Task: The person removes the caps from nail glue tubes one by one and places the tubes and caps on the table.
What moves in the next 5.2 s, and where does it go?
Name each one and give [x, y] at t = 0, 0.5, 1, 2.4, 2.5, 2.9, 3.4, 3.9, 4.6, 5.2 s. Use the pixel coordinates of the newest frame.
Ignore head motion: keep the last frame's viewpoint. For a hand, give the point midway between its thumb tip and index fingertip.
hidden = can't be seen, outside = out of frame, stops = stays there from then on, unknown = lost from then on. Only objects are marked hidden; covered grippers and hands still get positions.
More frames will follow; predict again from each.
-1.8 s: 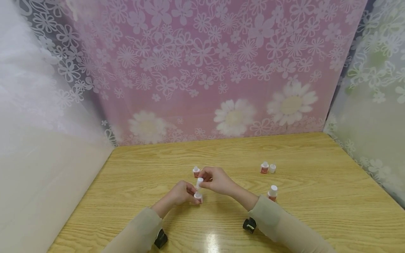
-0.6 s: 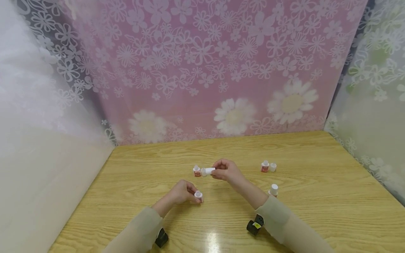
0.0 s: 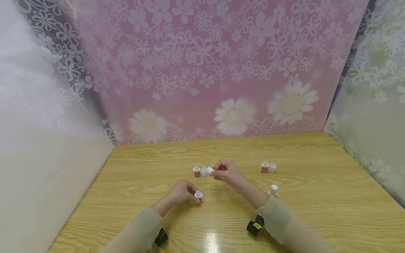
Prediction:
white brush cap of nail glue: [211, 171] [211, 169] [211, 169] [206, 185] [205, 186] [204, 190] [204, 192] stops
left hand: [204, 198] [204, 198] [204, 198] [202, 195] [202, 195] [202, 195] [203, 195] [202, 195] [207, 185] [228, 183]
right hand: [217, 172] [216, 170] [216, 170] [210, 186] [210, 187] [209, 191] [210, 193] [210, 193] [220, 185] [242, 181]

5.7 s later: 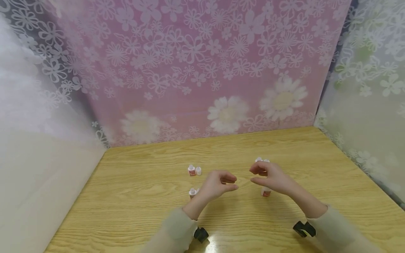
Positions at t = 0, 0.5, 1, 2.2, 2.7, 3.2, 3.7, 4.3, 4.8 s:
left hand: [242, 183] [260, 184] [269, 188] [273, 189] stops
right hand: [254, 176] [270, 177] [271, 182] stops

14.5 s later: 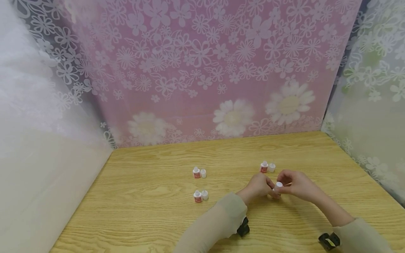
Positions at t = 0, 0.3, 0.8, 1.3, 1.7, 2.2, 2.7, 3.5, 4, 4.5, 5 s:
white brush cap of nail glue: [279, 186] [279, 186] [279, 186] [279, 186] [278, 186] [279, 184] [279, 182] [283, 176] stops
right hand: [280, 186] [280, 187] [280, 185] [278, 185] [279, 186] [280, 184] [281, 181] [284, 175] stops

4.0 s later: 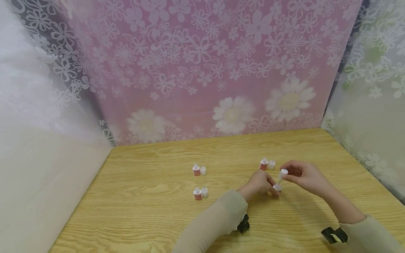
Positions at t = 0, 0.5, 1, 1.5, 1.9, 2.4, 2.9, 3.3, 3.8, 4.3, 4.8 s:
white brush cap of nail glue: [283, 174] [283, 175] [285, 176] [285, 174] [286, 175] [291, 171] [296, 166] stops
right hand: [284, 173] [284, 174] [285, 175] [285, 173] [287, 174] [294, 168] [299, 165] [302, 165] [303, 169] [300, 166] [296, 166]

